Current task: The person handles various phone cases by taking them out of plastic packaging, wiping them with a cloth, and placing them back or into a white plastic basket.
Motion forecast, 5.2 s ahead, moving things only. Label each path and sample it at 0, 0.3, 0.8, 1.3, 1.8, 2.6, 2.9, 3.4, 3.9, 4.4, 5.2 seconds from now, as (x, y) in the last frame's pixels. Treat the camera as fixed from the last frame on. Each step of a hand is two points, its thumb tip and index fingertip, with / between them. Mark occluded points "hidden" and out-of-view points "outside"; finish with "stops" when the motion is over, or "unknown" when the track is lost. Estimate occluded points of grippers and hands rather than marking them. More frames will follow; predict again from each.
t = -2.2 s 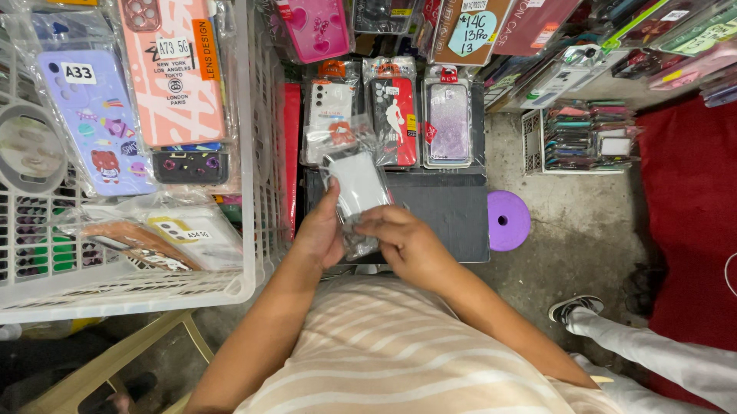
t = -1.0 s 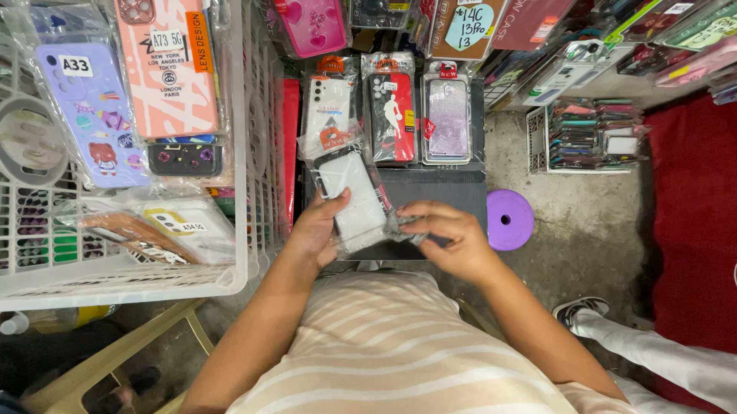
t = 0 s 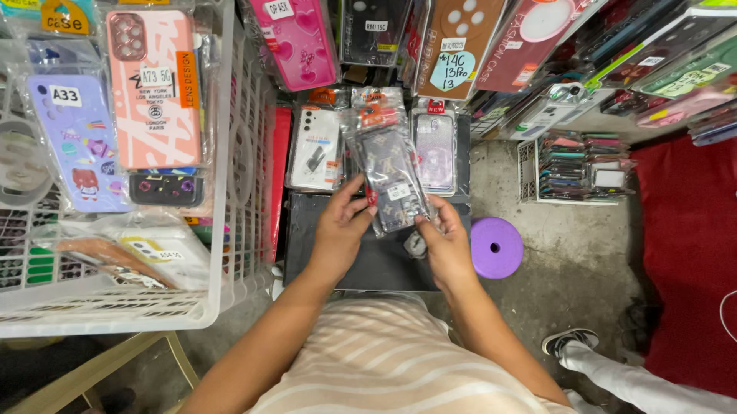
black monogram phone case in plastic sleeve: (390, 175) (431, 159) (440, 148) (437, 150) (423, 146) stops
pink printed phone case in plastic sleeve: (155, 89) (155, 89) (155, 89) (155, 89) (155, 89) (155, 89) (150, 82) (158, 86) (266, 173) (366, 243) (343, 279)
grey cleaning cloth: (417, 244) (447, 227) (451, 206) (441, 216) (423, 205) hidden hidden (122, 172) (281, 251) (422, 281) (300, 249)
left hand: (372, 210)/(360, 176) (413, 196)/(409, 166) (440, 192)/(436, 167) (439, 193)/(433, 163) (319, 233)/(339, 183) outside outside/(12, 139) outside (15, 212)/(82, 151) (318, 235)/(329, 196) (354, 252)/(356, 215)
right hand: (417, 220)/(422, 198) (452, 202)/(451, 187) (457, 183)/(456, 171) (445, 190)/(459, 178) (439, 178)/(440, 176) (83, 104)/(115, 61) (69, 114)/(94, 60) (96, 130)/(115, 71) (256, 226)/(268, 171) (403, 279)/(389, 235) (304, 215)/(288, 195)

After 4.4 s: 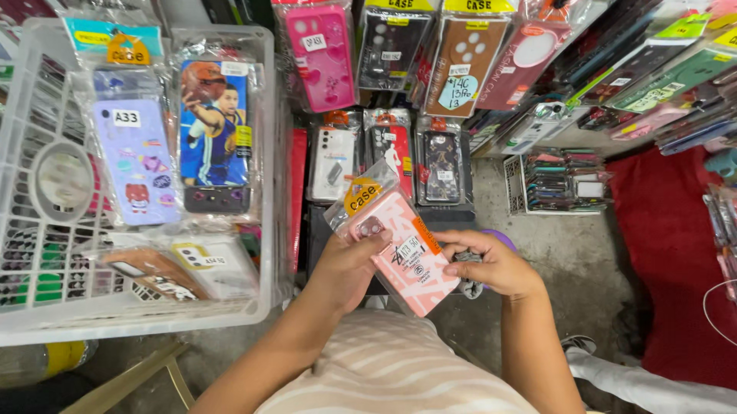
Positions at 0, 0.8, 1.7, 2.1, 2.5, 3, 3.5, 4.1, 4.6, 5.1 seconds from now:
pink printed phone case in plastic sleeve: (402, 251) (382, 287) (374, 258) (381, 252) (382, 230) (389, 245) (378, 249) (370, 225) (369, 228) (384, 223)
grey cleaning cloth: (468, 274) (373, 249) (393, 208) (416, 207) (415, 235) (400, 174) (367, 200) (358, 246) (362, 283) (434, 254)
left hand: (389, 236)/(391, 204) (406, 254)/(403, 222) (378, 253)/(387, 219) (377, 244)/(372, 195) (359, 227)/(367, 201) (362, 225)/(386, 216) (351, 221)/(376, 213) (338, 216)/(372, 215) (333, 218)/(365, 211) (333, 216)/(342, 196)
right hand: (450, 274)/(433, 237) (373, 220)/(360, 204) (405, 187)/(402, 169) (423, 179)/(416, 174) (403, 218)/(401, 214) (418, 191)/(407, 172) (382, 216)/(364, 189) (384, 266)/(359, 249) (380, 300)/(364, 284) (414, 254)/(430, 241)

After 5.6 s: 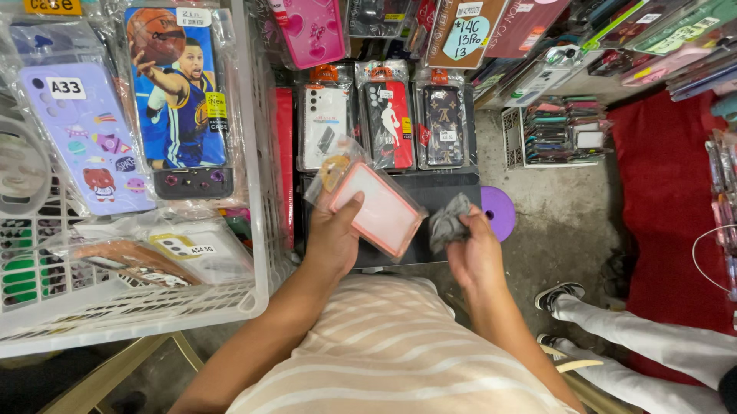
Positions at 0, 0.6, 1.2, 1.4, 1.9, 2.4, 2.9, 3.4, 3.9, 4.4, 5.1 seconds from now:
pink printed phone case in plastic sleeve: (373, 208) (380, 186) (367, 222) (377, 227) (385, 228) (391, 208) (389, 217) (363, 199) (359, 197) (355, 198) (393, 179)
grey cleaning cloth: (449, 222) (344, 224) (371, 180) (380, 175) (416, 159) (442, 151) (378, 155) (387, 205) (379, 240) (401, 232) (422, 244)
left hand: (359, 196)/(352, 165) (388, 234)/(394, 210) (380, 233)/(390, 206) (379, 236)/(386, 198) (376, 235)/(376, 168) (379, 210)/(384, 189) (362, 194)/(385, 180) (336, 192)/(360, 178) (351, 195)/(352, 177) (345, 193)/(346, 171) (390, 186)/(383, 158)
right hand: (465, 212)/(458, 197) (363, 235)/(341, 219) (376, 203)/(363, 185) (393, 190)/(375, 166) (424, 163)/(417, 142) (425, 168)/(431, 143) (395, 176)/(378, 154) (372, 237)/(352, 221) (379, 274)/(360, 266) (398, 271)/(386, 260) (408, 249)/(415, 224)

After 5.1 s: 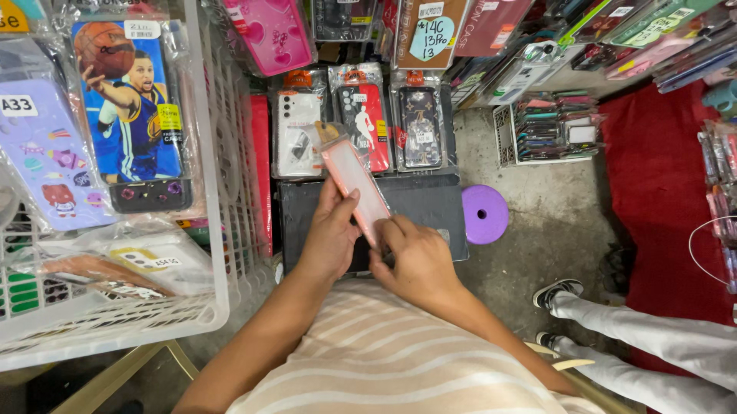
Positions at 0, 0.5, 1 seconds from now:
pink printed phone case in plastic sleeve: (356, 187) (427, 147) (428, 116)
grey cleaning cloth: (386, 253) (458, 213) (456, 179)
left hand: (354, 194)/(348, 166) (412, 196)/(395, 155) (422, 159)/(409, 134)
right hand: (372, 259)/(378, 233) (452, 192)/(444, 180) (452, 155)/(442, 146)

